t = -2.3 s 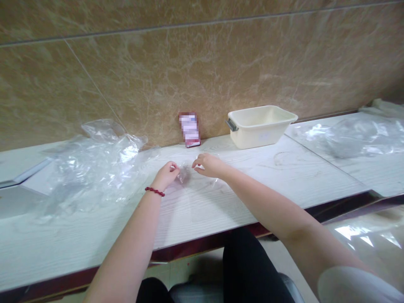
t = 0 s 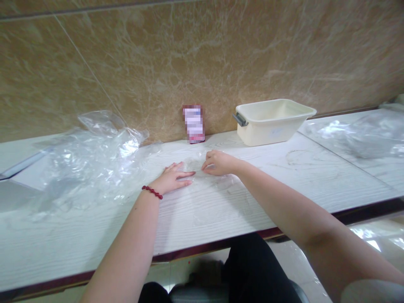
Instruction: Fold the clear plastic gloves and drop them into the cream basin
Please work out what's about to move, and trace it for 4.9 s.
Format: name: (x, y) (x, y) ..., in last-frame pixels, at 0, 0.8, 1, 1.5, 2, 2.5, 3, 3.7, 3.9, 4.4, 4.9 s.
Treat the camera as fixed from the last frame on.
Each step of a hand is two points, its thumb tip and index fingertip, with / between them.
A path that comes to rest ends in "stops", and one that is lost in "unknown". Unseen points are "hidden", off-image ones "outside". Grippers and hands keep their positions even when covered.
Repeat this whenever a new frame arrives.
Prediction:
clear plastic glove: (210, 187) (209, 183) (207, 183) (209, 187) (209, 187) (211, 186) (209, 172) (206, 167) (207, 167) (209, 165) (211, 166)
left hand: (191, 183)/(192, 174) (186, 175)/(188, 166) (186, 174)/(188, 167) (184, 169)/(186, 166) (197, 217)/(205, 200) (195, 193)/(201, 190) (197, 167)/(197, 168) (192, 157)/(191, 159) (190, 162)/(187, 161) (192, 174)/(188, 169) (195, 166)/(194, 159)
right hand: (207, 171)/(203, 170) (215, 158)/(212, 159) (220, 165)/(218, 167) (225, 211)/(225, 212) (225, 221)/(218, 215) (235, 205)/(225, 195) (224, 166)/(226, 169) (225, 162)/(224, 160) (226, 162)/(226, 161) (229, 162)/(226, 157) (230, 161)/(229, 155)

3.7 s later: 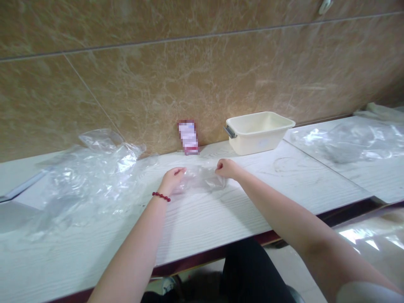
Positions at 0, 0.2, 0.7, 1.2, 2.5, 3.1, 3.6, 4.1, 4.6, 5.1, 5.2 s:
left hand: (186, 169)/(187, 171) (185, 174)/(183, 173) (188, 186)/(184, 180) (190, 178)/(189, 171) (199, 189)/(197, 178) (199, 189)/(201, 179) unknown
right hand: (218, 172)/(218, 171) (219, 172)/(219, 171) (221, 172)/(219, 167) (223, 171)/(221, 166) (222, 167)/(220, 160) (216, 164)/(217, 161) (218, 162)/(215, 158) (201, 179)/(206, 167) (207, 180)/(207, 167) (204, 177)/(205, 166) (205, 175)/(206, 165)

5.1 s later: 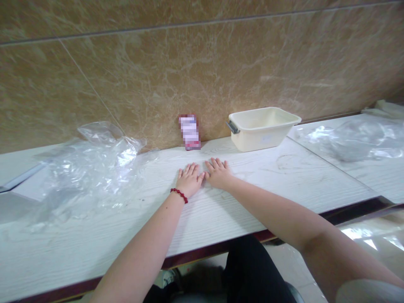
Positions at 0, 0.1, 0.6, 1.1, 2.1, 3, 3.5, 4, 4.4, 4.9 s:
left hand: (203, 174)/(199, 166) (202, 174)/(197, 165) (195, 173)/(187, 162) unknown
right hand: (205, 173)/(206, 161) (206, 171)/(207, 160) (223, 162)/(224, 160) (225, 183)/(224, 182) (221, 144)/(211, 155) (211, 163)/(207, 162) (212, 159)/(214, 160) (213, 160)/(216, 160) (214, 159)/(215, 160) (211, 162)/(207, 160)

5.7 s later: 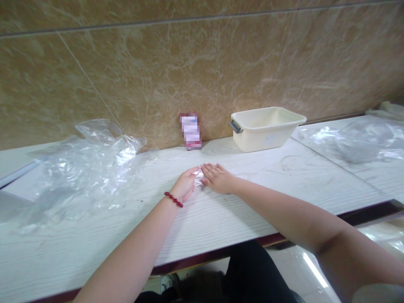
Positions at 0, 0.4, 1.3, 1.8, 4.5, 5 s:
clear plastic glove: (202, 178) (204, 177) (211, 166) (204, 168) hidden hidden
left hand: (198, 176)/(201, 167) (198, 176)/(200, 166) (211, 179)/(216, 173) (199, 169)/(191, 154) (200, 167)/(201, 162) (201, 169)/(201, 163)
right hand: (203, 180)/(202, 168) (211, 171)/(213, 161) (212, 162)/(207, 157) (207, 166)/(200, 161) unknown

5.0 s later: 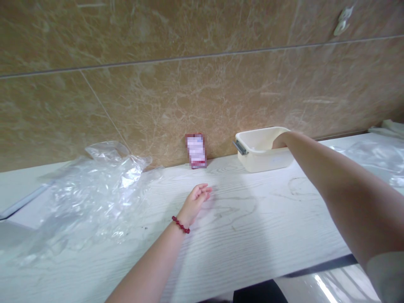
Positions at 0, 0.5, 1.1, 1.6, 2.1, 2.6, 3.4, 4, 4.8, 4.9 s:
clear plastic glove: hidden hidden hidden hidden (108, 207) (112, 206) (182, 195) (199, 184) (201, 186) (202, 188)
left hand: (207, 194)/(208, 186) (207, 193)/(209, 187) (207, 192)/(208, 188) (153, 190)/(152, 182) (118, 200)/(112, 199) (117, 191)/(120, 186) (157, 182)/(165, 183) (164, 180)/(175, 177) (184, 189)/(175, 173) (184, 188)/(177, 173)

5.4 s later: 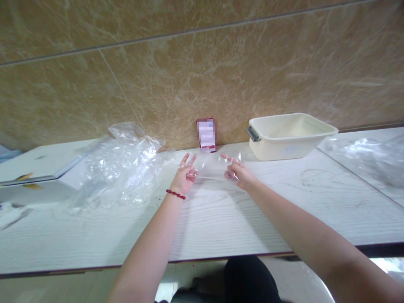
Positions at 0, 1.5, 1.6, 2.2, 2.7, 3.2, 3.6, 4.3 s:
clear plastic glove: (213, 169) (230, 153) (229, 152) (221, 143) (212, 139) (208, 137) (206, 149) (215, 180)
left hand: (194, 167)/(190, 154) (210, 150)/(196, 121) (212, 138)/(206, 113) (205, 139)/(202, 133) (201, 135)/(194, 136) (198, 134)/(194, 131) (193, 148)/(194, 147) (197, 194)/(201, 189)
right hand: (228, 168)/(222, 156) (225, 136)/(212, 128) (224, 135)/(212, 127) (224, 114)/(224, 119) (223, 117)/(224, 116) (223, 111)/(225, 112) (222, 143)/(222, 141) (237, 200)/(232, 202)

